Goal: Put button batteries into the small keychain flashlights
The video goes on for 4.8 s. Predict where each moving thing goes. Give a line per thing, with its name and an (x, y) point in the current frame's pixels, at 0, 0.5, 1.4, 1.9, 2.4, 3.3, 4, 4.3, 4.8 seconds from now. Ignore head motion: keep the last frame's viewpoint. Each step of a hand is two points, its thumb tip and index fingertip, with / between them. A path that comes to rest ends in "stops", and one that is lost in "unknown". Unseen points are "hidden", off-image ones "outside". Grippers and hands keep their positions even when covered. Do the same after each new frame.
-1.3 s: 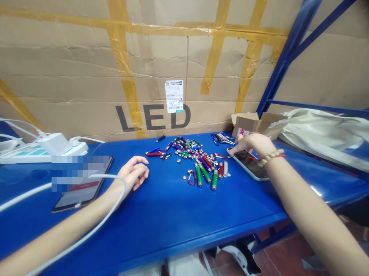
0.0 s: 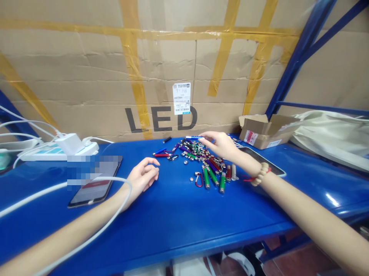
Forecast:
blue keychain flashlight barrel: (194, 138) (164, 172) (155, 167) (157, 167) (159, 172) (163, 177) (163, 176) (161, 169) (161, 169)
silver button battery: hidden hidden hidden hidden hidden (169, 172) (168, 174) (164, 165) (163, 164)
left hand: (162, 167)/(161, 165) (167, 171)/(166, 168) (164, 165)/(164, 164) (165, 168)/(165, 166) (168, 173)/(169, 172) (171, 180)/(169, 178) (169, 179)/(169, 178) (168, 172)/(168, 175) (168, 171)/(168, 176)
right hand: (200, 140)/(198, 140) (180, 163)/(177, 160) (189, 159)/(185, 154) (191, 160)/(186, 156) (190, 160)/(190, 159) (176, 173)/(172, 171) (174, 181)/(168, 176) (192, 146)/(186, 144) (205, 151)/(203, 151)

